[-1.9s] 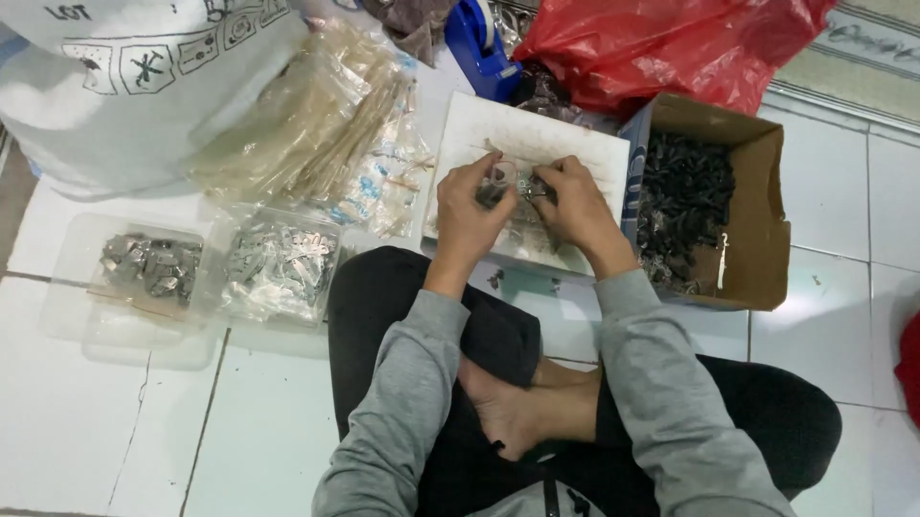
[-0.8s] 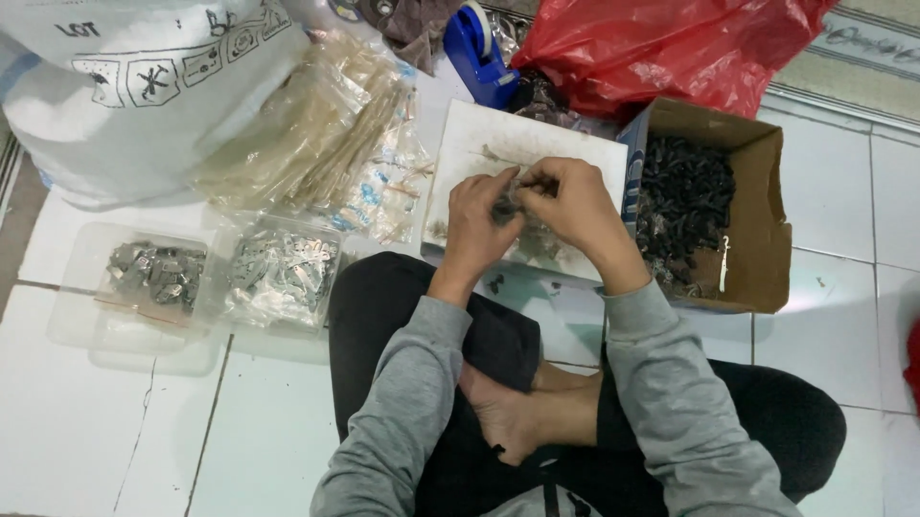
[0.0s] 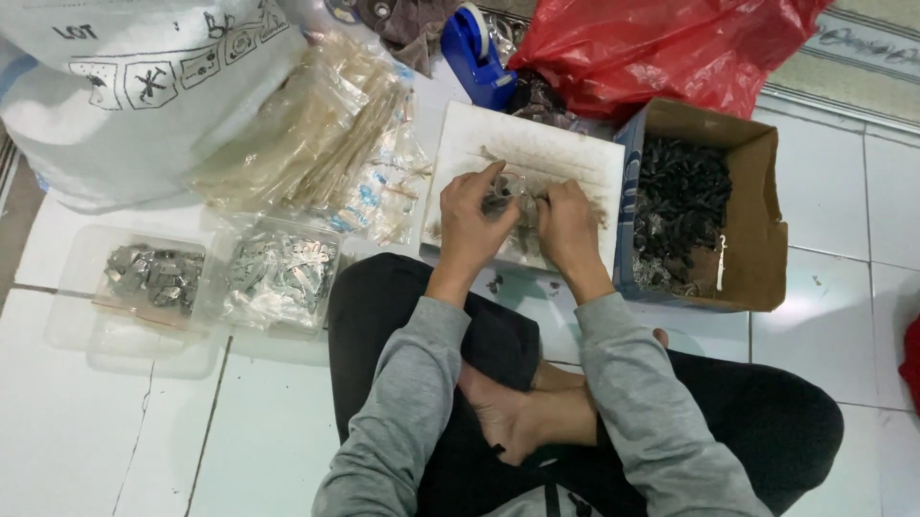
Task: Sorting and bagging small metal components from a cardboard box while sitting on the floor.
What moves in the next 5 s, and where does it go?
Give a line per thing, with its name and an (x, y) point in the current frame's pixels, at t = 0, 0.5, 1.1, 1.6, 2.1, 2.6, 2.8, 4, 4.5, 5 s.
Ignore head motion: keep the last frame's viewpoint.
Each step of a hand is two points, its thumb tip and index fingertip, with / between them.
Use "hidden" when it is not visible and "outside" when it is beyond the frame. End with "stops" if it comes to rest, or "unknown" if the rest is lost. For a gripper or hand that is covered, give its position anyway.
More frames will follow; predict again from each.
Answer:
small clear plastic bag of metal pieces: (503, 195) (502, 196) (494, 188) (501, 195) (496, 190) (498, 191) (499, 192) (517, 201) (524, 198) (526, 212)
left hand: (517, 202)/(505, 163) (516, 203)/(503, 160) (507, 194)/(490, 155) (512, 200)/(502, 160) (508, 195)/(494, 156) (511, 197)/(496, 160) (513, 198)/(497, 159) (525, 216)/(521, 161) (509, 189)/(508, 189) (506, 190)/(501, 191)
right hand: (542, 203)/(542, 200) (534, 166)/(524, 161) (517, 190)/(519, 179) (549, 173)/(551, 166) (543, 169)/(541, 159) (514, 204)/(517, 194) (513, 202)/(519, 195) (543, 189)/(545, 165) (527, 215)/(541, 178) (545, 196)/(546, 197)

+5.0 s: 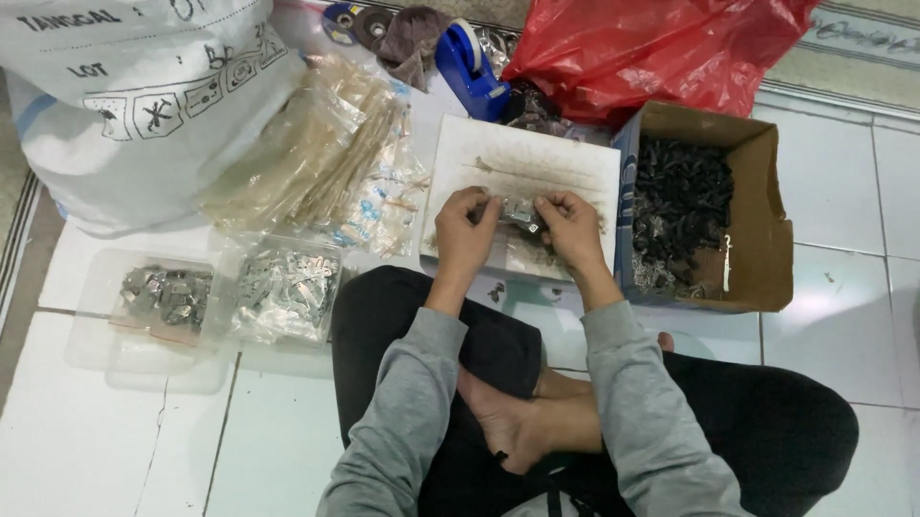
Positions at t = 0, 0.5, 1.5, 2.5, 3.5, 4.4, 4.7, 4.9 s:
small clear plastic bag of metal pieces: (519, 215) (522, 218) (532, 220) (521, 214) (299, 218) (170, 272) (178, 291) (178, 291)
left hand: (496, 195)/(492, 197) (498, 208)/(497, 206) (519, 209)/(521, 203) (503, 213)/(499, 213) (256, 251)/(250, 252) (212, 295)/(191, 294) (439, 287)/(421, 268) (429, 286)/(406, 267)
right hand: (539, 199)/(540, 200) (541, 205)/(549, 198) (564, 213)/(563, 207) (545, 208)/(544, 215) (306, 203)/(303, 187) (251, 272)/(251, 251) (476, 239)/(502, 193) (501, 289)/(526, 243)

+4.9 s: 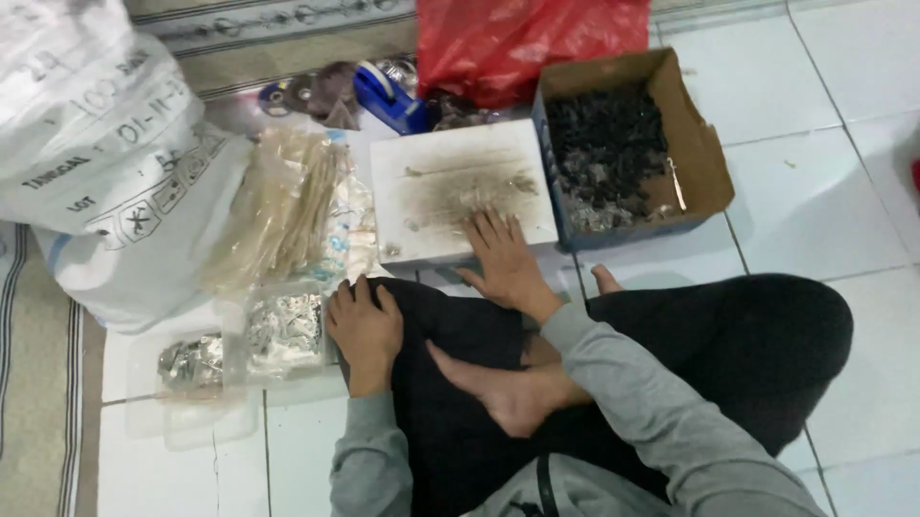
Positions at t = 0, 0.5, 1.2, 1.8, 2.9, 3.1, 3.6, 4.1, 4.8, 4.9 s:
left hand: (382, 287)/(364, 278) (444, 228)/(435, 199) (524, 243)/(525, 233) (619, 196)/(623, 194) (624, 179)/(637, 145) (617, 155)/(601, 130) (619, 154)/(590, 136) (634, 162)/(609, 145) (615, 147)/(602, 125) (611, 150)/(604, 118)
right hand: (454, 269)/(464, 220) (485, 268)/(486, 212) (529, 246)/(503, 225) (619, 226)/(608, 222) (671, 162)/(677, 149) (663, 136)/(680, 123) (641, 138)/(664, 128) (631, 156)/(640, 153) (654, 144)/(657, 132) (647, 139)/(661, 125)

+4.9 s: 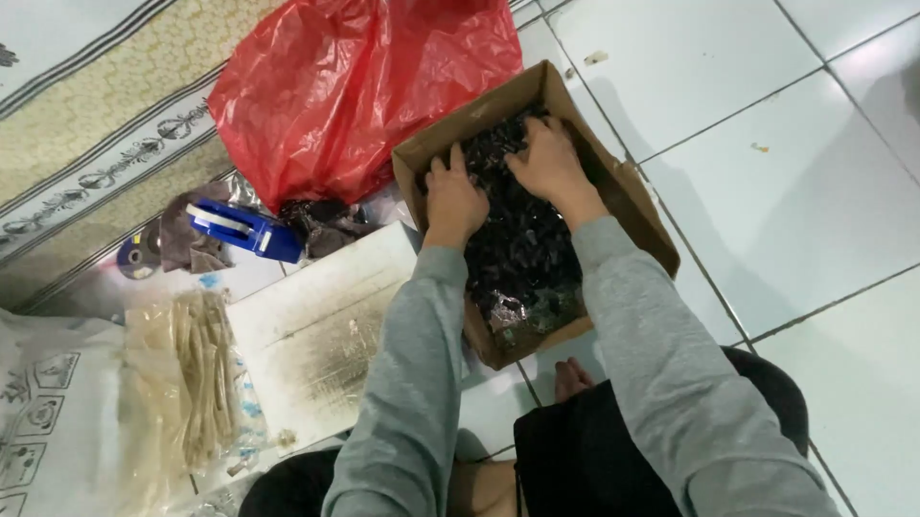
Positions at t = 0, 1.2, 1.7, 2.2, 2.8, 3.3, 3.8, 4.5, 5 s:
left hand: (472, 187)/(451, 147) (484, 250)/(492, 242) (510, 245)/(518, 224) (506, 239)/(519, 222) (501, 245)/(505, 250) (344, 347)/(347, 334) (342, 331)/(343, 318) (350, 328)/(345, 315) (347, 324)/(344, 312)
right hand: (509, 155)/(527, 121) (541, 240)/(519, 228) (531, 241)/(523, 216) (534, 218)/(532, 215) (545, 222)/(539, 220) (369, 325)/(370, 319) (368, 307)/(369, 306) stops

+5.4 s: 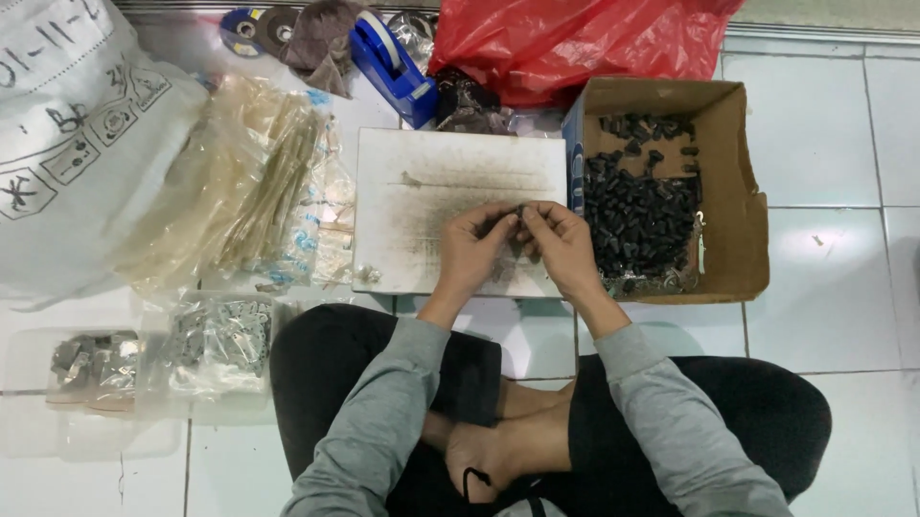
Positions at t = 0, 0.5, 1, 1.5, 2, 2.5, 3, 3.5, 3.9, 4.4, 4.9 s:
small black plastic clip: (519, 211) (543, 160) (536, 152) (545, 167) stops
small black plastic clip: hidden hidden hidden hidden hidden hidden hidden hidden (657, 238) (537, 235) (536, 235)
left hand: (511, 218)/(511, 209) (535, 207)/(523, 164) (537, 194)/(522, 151) (535, 196)/(516, 157) (631, 272)/(637, 260) (628, 250)/(628, 253) (651, 246)/(654, 237) (648, 255)/(646, 252) (600, 251)/(599, 240) (526, 243)/(527, 233) (531, 241)/(531, 232)
right hand: (528, 212)/(522, 213) (540, 163)/(539, 154) (534, 156)/(528, 147) (569, 166)/(566, 146) (653, 276)/(652, 260) (649, 258)/(638, 235) (648, 246)/(646, 239) (657, 249)/(650, 244) (669, 253)/(664, 240) (550, 248)/(549, 233) (549, 247)/(546, 237)

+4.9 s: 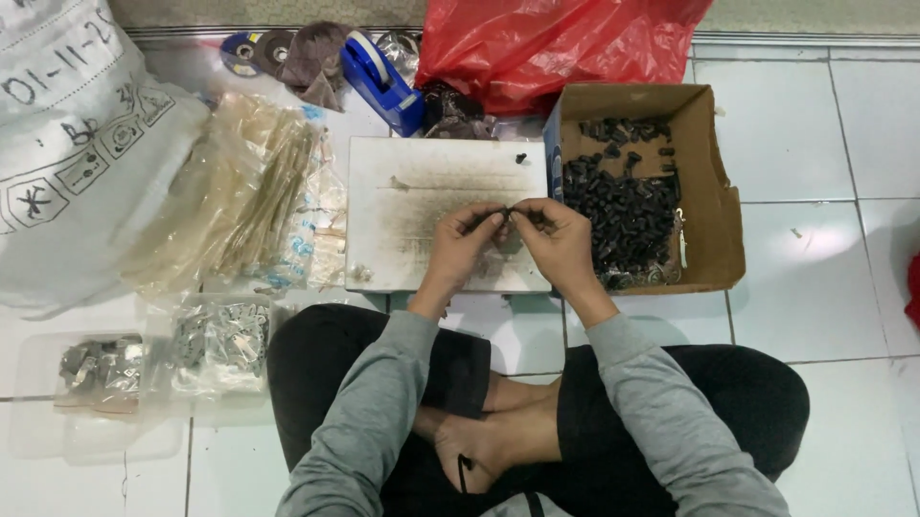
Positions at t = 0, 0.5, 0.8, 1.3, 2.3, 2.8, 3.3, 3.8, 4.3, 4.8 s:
small black plastic clip: (507, 211) (509, 214) (510, 215) (506, 217) (507, 151) (504, 148) (498, 156) stops
left hand: (503, 216)/(504, 209) (503, 219)/(503, 208) (504, 218)/(505, 209) (504, 224)/(505, 214) (505, 189)/(487, 151) (509, 191)/(487, 150) (508, 192)/(481, 150) (592, 244)/(600, 228) (603, 230)/(598, 236) (618, 242)/(618, 240)
right hand: (518, 219)/(515, 210) (517, 217)/(513, 210) (518, 220)/(513, 213) (516, 223)/(507, 217) (503, 153)/(501, 147) (499, 154)/(498, 146) (516, 157)/(513, 132) (627, 258)/(629, 239) (620, 250)/(612, 233) (628, 236)/(619, 228)

